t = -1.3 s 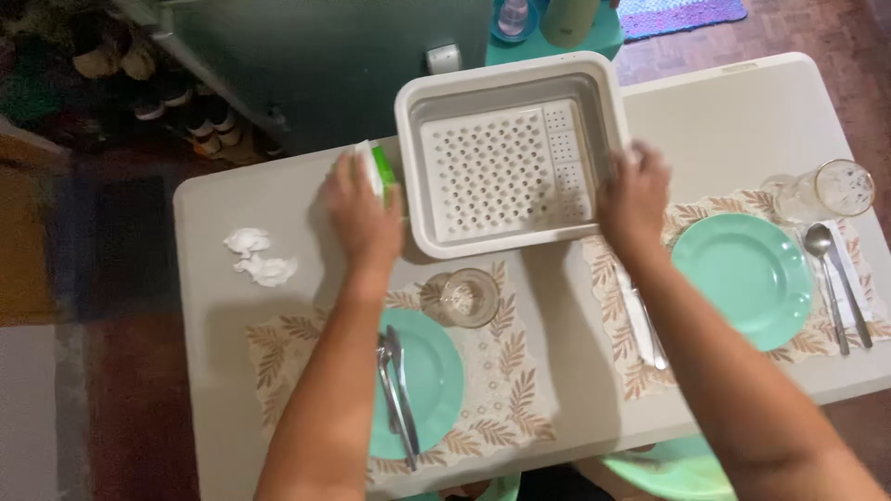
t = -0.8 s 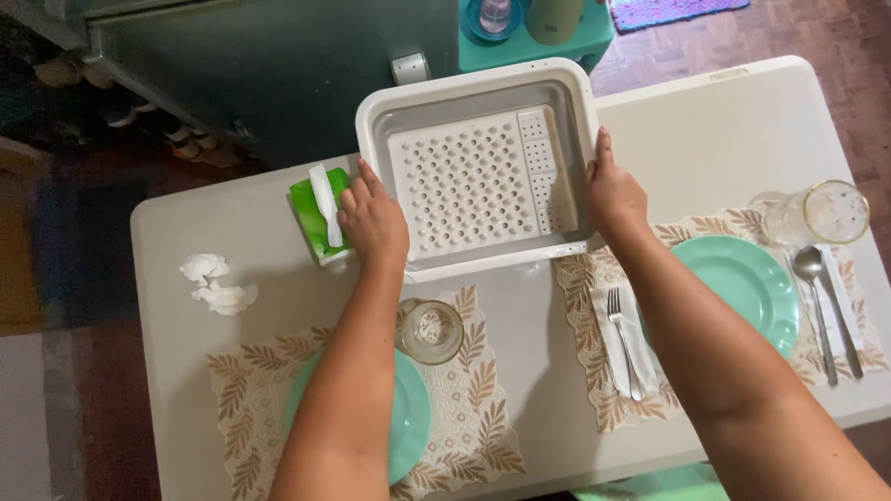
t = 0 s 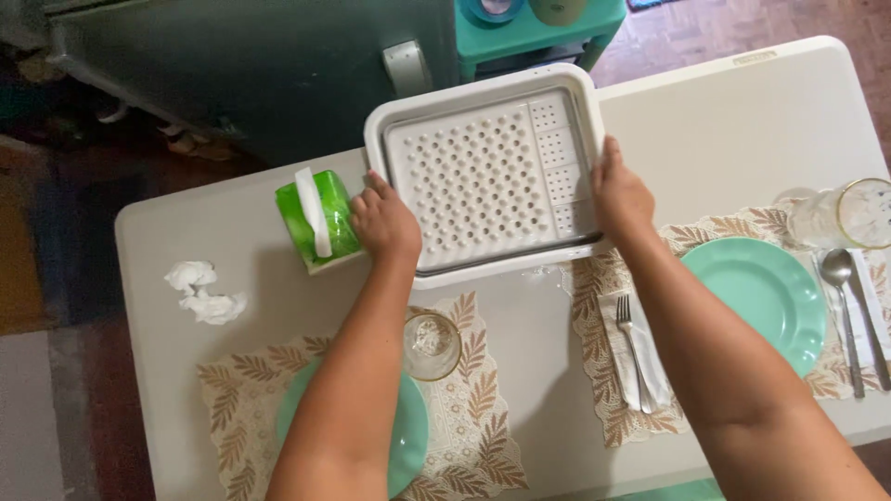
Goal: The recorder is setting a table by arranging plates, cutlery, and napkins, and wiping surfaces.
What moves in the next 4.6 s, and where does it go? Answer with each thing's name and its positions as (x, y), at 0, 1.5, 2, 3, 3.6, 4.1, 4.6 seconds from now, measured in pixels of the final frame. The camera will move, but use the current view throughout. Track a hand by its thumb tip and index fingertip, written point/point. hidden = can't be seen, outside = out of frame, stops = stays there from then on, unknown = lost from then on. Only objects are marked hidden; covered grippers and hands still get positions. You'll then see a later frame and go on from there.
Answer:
white and grey collapsible dish rack: (484, 175) outside outside outside outside outside outside
left hand: (389, 202)/(367, 169) (724, 425)/(693, 360) outside outside outside outside outside
right hand: (598, 162)/(612, 139) outside outside outside outside outside outside

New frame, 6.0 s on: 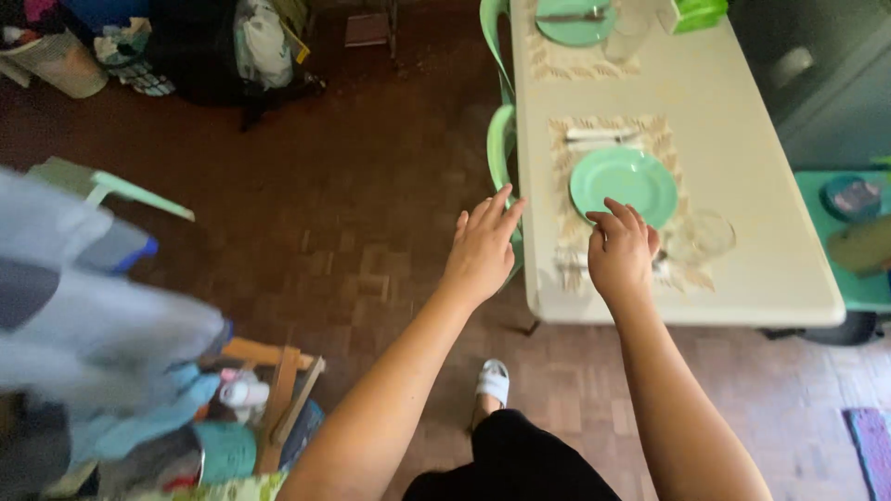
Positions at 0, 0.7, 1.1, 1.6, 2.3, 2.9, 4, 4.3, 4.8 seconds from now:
green tissue pack: (695, 14) (695, 14) (695, 14) (695, 14) (695, 14) (632, 11) outside outside (652, 1)
crumpled white tissue: hidden hidden hidden hidden outside outside (643, 76) (653, 64) (643, 46)
left hand: (503, 245)/(521, 197) outside outside outside outside outside outside outside outside
right hand: (597, 230)/(588, 216) outside outside outside outside outside (645, 87)/(669, 85) (632, 59)/(647, 60) (628, 51)/(644, 48)

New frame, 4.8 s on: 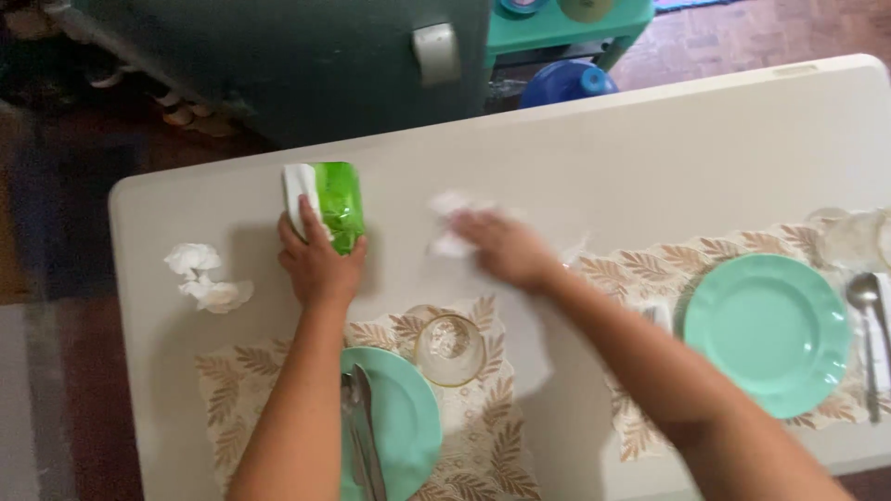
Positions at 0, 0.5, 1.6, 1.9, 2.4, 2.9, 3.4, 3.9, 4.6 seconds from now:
crumpled white tissue: (462, 223) (437, 236) (529, 190) (524, 227) (446, 238) (466, 154) (585, 213) (563, 271) (519, 252)
left hand: (358, 245)/(297, 197) (365, 248)/(305, 199) (370, 247)/(311, 200) (373, 246)/(314, 195) (445, 258)/(444, 240) (395, 272)/(401, 255) (394, 267)/(396, 247) (403, 271)/(403, 250) (404, 273)/(404, 245)
right hand: (479, 249)/(459, 218) (442, 277)/(422, 238) (561, 197)/(568, 173) (540, 271)/(553, 228) (469, 270)/(470, 236) (484, 177)/(479, 148) (595, 241)/(594, 227) (573, 298)/(576, 289) (531, 257)/(526, 247)

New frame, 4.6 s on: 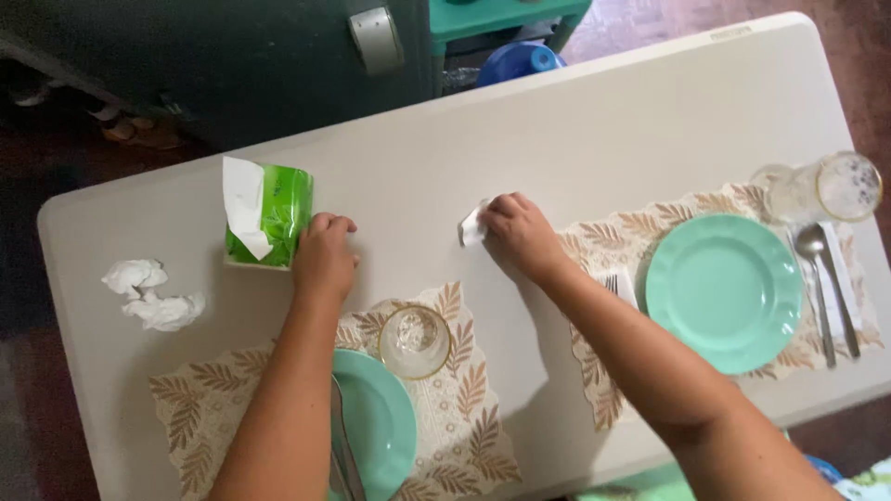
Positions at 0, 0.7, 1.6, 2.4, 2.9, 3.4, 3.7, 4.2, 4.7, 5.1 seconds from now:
green tissue pack: (267, 214) (267, 214) (289, 194) (379, 173) stops
crumpled white tissue: (475, 225) (491, 88) (491, 218) (501, 282) (466, 221) (401, 268) (250, 272) (177, 285) stops
leaf-patterned lace placemat: (340, 411) (340, 411) (340, 411) (340, 411) (340, 411) (340, 411) (340, 411) (340, 411) (356, 415) (358, 412)
left hand: (357, 261)/(353, 231) (351, 253)/(346, 224) (327, 235)/(260, 189) (273, 259)/(226, 227) (120, 447)/(110, 432) (150, 377)/(128, 358) (162, 345)/(136, 326) (157, 355)/(120, 337) (203, 396)/(182, 380) (206, 398)/(188, 380)
right hand: (488, 230)/(482, 220) (513, 104)/(514, 92) (506, 241)/(494, 215) (510, 308)/(503, 278) (479, 226)/(477, 221) (397, 255)/(400, 249) (274, 273)/(282, 271) (249, 310)/(219, 298) (464, 295)/(449, 278) (458, 289)/(452, 280)

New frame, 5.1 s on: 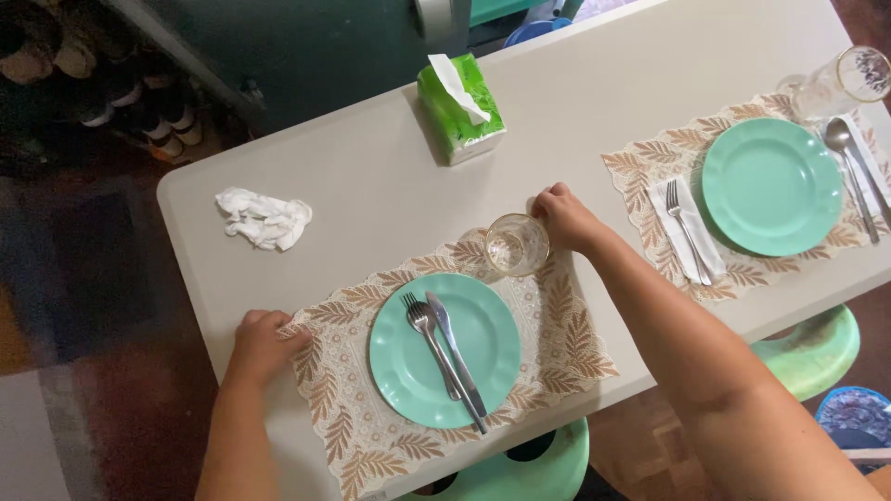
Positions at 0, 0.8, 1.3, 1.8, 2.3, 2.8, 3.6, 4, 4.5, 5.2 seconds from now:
white paper napkin: hidden hidden hidden hidden hidden (457, 100) (487, 58) (420, 57) (272, 327) (273, 373)
leaf-patterned lace placemat: (448, 351) (438, 332) (425, 311) stops
mint green plate: (444, 349) (444, 349) (444, 349) (429, 318) (438, 317) (405, 255) stops
clear gold-rimmed drinking glass: (515, 245) (515, 245) (515, 245) (501, 221) (510, 218) (420, 149) stops
left hand: (307, 335)/(287, 320) (289, 306)/(264, 298) (290, 313)/(251, 296) (354, 334)/(347, 332) (380, 342)/(362, 337) (334, 319)/(326, 314) (315, 304)/(310, 293) (306, 305)/(283, 271) (273, 334)/(272, 278) (244, 327)/(241, 321)
right hand: (542, 217)/(535, 210) (533, 205)/(543, 186) (548, 218)/(560, 195) (505, 260)/(528, 231) (498, 255)/(531, 227) (512, 167)/(528, 157) (539, 46)/(541, 29) (445, 67)/(446, 66) (302, 330)/(320, 284) (314, 404)/(332, 389)

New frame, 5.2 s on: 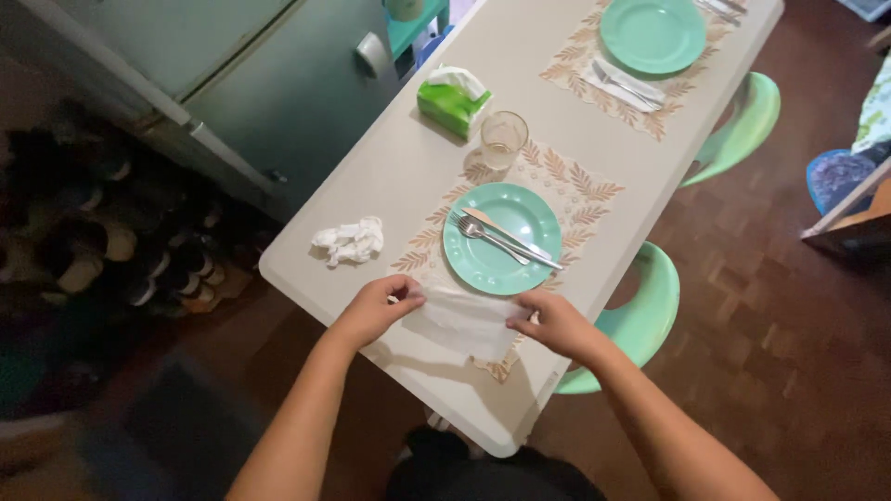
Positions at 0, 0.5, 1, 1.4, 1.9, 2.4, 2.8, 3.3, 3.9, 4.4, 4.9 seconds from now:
white paper napkin: (466, 320) (449, 268) (440, 267) (457, 257) (464, 252) (460, 253) (461, 255) (443, 260) (423, 260) stops
mint green plate: (503, 238) (503, 238) (503, 238) (503, 238) (503, 238) (503, 238) (503, 238) (478, 188) (466, 189) stops
steel fork: (489, 238) (489, 238) (489, 238) (489, 238) (489, 238) (489, 238) (489, 238) (489, 238) (467, 204) (468, 202) (477, 195)
left hand: (423, 299)/(417, 300) (397, 276)/(405, 265) (401, 273)/(406, 268) (425, 249)/(423, 245) (436, 235)/(431, 234) (435, 234)/(427, 233) (434, 242)/(437, 237) (422, 260)/(428, 247) (390, 260)/(392, 242) (392, 264)/(394, 243) (398, 262)/(400, 242)
right hand: (511, 326)/(515, 311) (492, 310)/(498, 295) (469, 313)/(472, 305) (491, 283)/(500, 293) (502, 270)/(509, 279) (496, 273)/(503, 279) (495, 276)/(509, 270) (488, 248)/(495, 245) (475, 210)/(473, 208) (475, 209)/(475, 209) (481, 205)/(480, 201)

